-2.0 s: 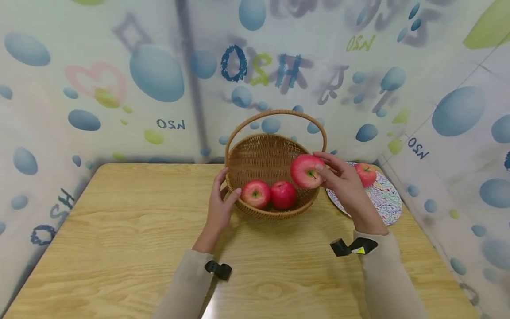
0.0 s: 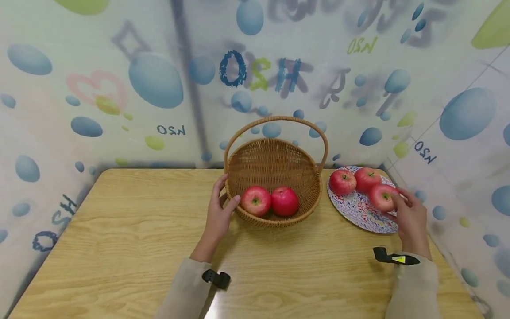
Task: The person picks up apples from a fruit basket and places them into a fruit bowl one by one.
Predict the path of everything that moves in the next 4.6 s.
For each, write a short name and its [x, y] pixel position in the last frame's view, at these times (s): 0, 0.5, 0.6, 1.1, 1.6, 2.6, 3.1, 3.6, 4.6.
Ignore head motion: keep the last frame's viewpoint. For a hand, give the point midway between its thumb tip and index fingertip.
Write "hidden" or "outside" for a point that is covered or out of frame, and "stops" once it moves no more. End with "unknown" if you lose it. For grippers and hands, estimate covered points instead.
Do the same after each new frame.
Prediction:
red apple: [383, 198] [378, 202] [378, 201] [378, 200] [378, 202] [390, 197] [392, 190] [393, 188] [391, 186]
right hand: [391, 189] [386, 192] [386, 191] [384, 190] [378, 195] [392, 191] [394, 185] [395, 182] [351, 172]

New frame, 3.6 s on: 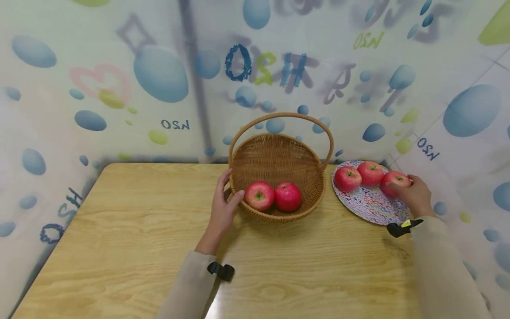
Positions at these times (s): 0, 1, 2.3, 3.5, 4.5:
red apple: [259, 196] [259, 196] [259, 196] [259, 195] [268, 180]
right hand: [398, 179] [356, 169] [259, 187] [253, 191] [265, 177]

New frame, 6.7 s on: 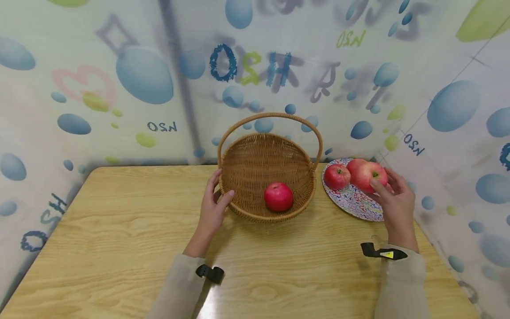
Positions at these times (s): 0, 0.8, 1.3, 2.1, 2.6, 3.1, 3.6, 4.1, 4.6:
red apple: [369, 177] [366, 188] [363, 190] stops
right hand: [374, 173] [371, 182] [368, 183] [367, 183] [372, 181] [372, 170] [330, 172] [279, 182] [262, 185]

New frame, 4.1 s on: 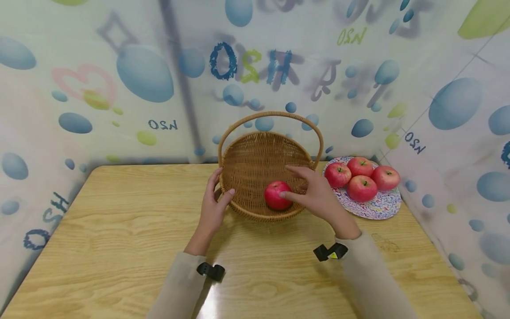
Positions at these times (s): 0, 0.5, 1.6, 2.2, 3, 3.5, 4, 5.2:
dark red apple: [278, 195] [278, 195] [277, 189] [318, 180] [385, 181] [398, 188] [393, 196] [390, 198]
right hand: [279, 181] [262, 184] [267, 183] [315, 174] [386, 172] [400, 179] [395, 186] [392, 188]

